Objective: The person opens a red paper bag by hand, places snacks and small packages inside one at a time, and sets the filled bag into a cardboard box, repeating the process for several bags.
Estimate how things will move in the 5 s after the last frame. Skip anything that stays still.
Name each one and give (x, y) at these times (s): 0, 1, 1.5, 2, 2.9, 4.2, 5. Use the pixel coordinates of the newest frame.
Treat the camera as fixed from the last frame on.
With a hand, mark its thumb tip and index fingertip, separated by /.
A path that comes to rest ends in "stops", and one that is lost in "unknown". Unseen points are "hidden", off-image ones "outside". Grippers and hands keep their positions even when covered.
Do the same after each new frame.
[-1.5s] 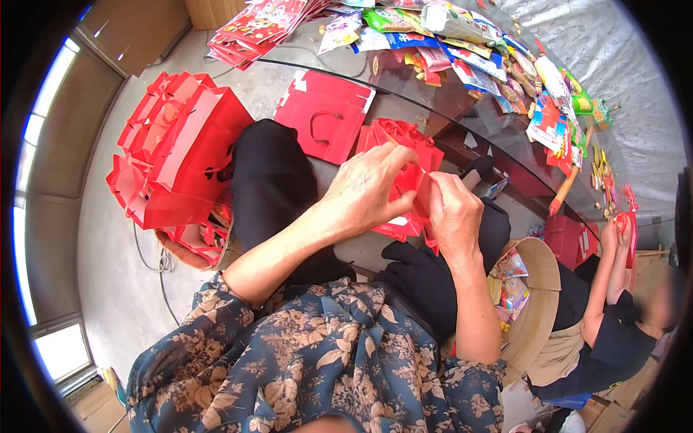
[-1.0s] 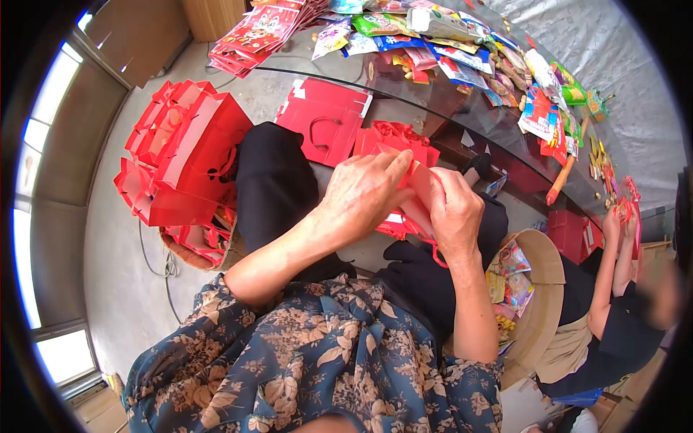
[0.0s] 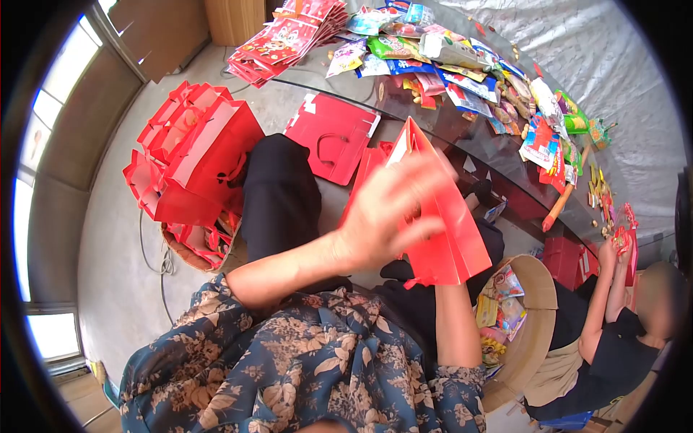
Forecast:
red paper gift bag with heart design: (439, 211) (429, 232) (431, 211) (412, 197) (411, 192) (408, 194) (404, 196)
blue and white snack packet with lobster picture: (540, 142) (540, 142) (540, 142) (540, 142) (540, 142) (551, 144) (470, 194)
left hand: (440, 228)/(447, 172) (365, 146)/(390, 164) (350, 130)/(384, 142) (383, 150)/(389, 133) (413, 207)/(414, 190) (411, 206)/(410, 187) (409, 203)/(406, 188)
right hand: (411, 209)/(409, 194) (397, 246)/(403, 216) (500, 248)/(533, 211) (454, 212)/(454, 210) (505, 179)/(502, 174) (575, 180)/(571, 169) (499, 216)/(494, 200)

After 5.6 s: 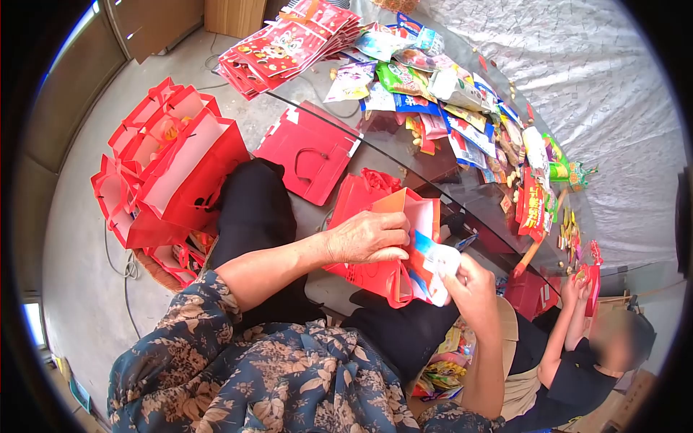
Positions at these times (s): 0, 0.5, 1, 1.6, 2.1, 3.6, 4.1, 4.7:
red paper gift bag with heart design: (395, 247) (396, 249) (395, 242) (397, 248) (398, 251) (387, 244) (392, 248) (389, 265)
yellow snack packet: (467, 116) (467, 116) (469, 115) (519, 201) (438, 265) hidden hidden hidden
green snack pouch: (403, 81) (403, 81) (403, 81) (403, 81) (403, 81) (401, 61) (451, 83) (451, 218)
left hand: (403, 261)/(403, 244) (401, 265)/(397, 248) (400, 256)/(394, 239) stops
right hand: (443, 273)/(443, 273) (475, 162)/(473, 164) (482, 126)/(484, 123) (558, 190)/(559, 185) (459, 245)/(460, 244) (403, 99)/(403, 73) (498, 109)/(495, 80) (485, 270)/(493, 236)

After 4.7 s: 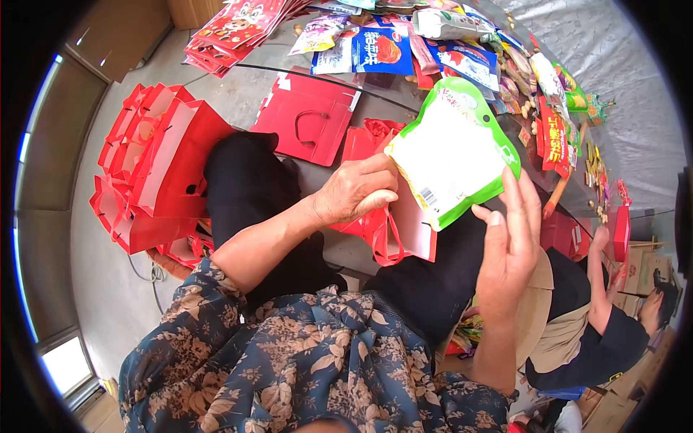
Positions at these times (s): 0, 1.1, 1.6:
red paper gift bag with heart design: (392, 216) (402, 203) (408, 196)
right hand: (502, 212)/(506, 166) (465, 228)/(468, 200) (526, 158)/(539, 142)

